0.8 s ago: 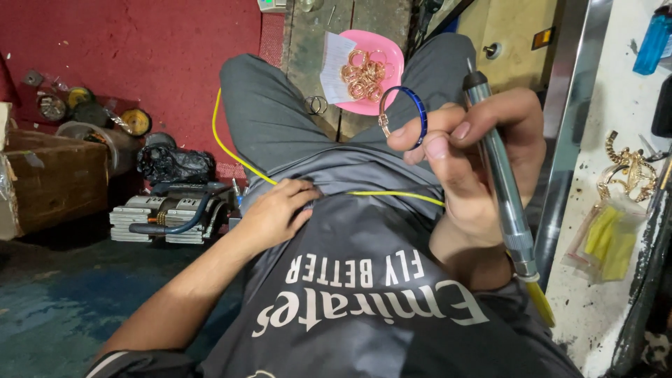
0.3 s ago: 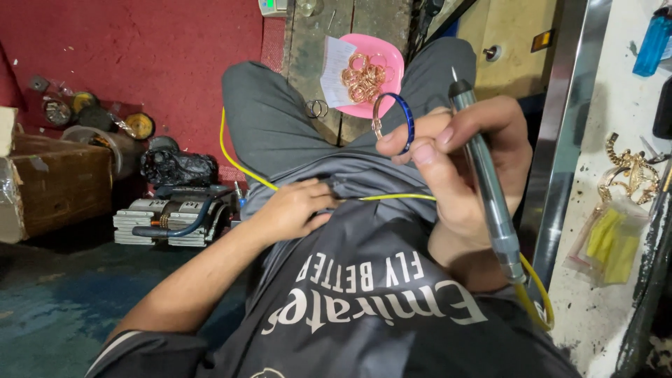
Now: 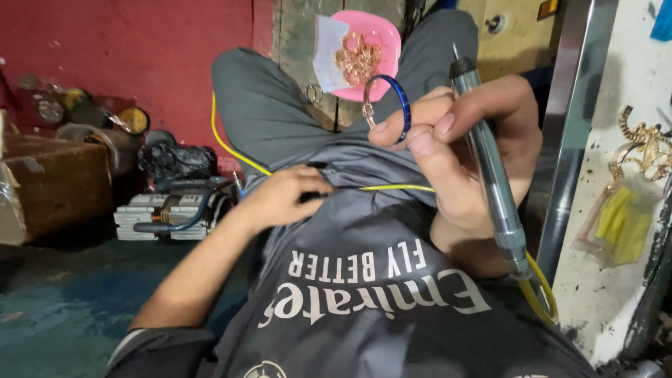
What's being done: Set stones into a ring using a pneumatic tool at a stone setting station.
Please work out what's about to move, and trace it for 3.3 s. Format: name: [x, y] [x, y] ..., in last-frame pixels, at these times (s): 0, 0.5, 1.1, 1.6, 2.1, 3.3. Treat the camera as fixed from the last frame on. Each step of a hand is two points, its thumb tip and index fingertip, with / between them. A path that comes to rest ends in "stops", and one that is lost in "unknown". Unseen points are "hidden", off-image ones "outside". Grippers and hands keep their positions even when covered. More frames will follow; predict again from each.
blue and gold bangle: [386, 108] [389, 124] [393, 128] [385, 128] [390, 125] [405, 121]
grey pneumatic setting tool: [490, 168] [481, 182] [481, 177] [478, 179] [486, 176] [496, 170]
yellow air hose: [262, 171] [272, 173] [295, 122] [320, 103] stops
left hand: [326, 204]/[331, 193] [301, 197]/[300, 192] [333, 200]/[342, 164] [340, 202]/[356, 182] [361, 185]/[381, 186] [341, 167]/[345, 165]
right hand: [419, 133]/[449, 129] [417, 149]/[444, 148] [418, 146]/[444, 152] [414, 148]/[441, 151] [422, 149]/[448, 151] [434, 150]/[456, 151]

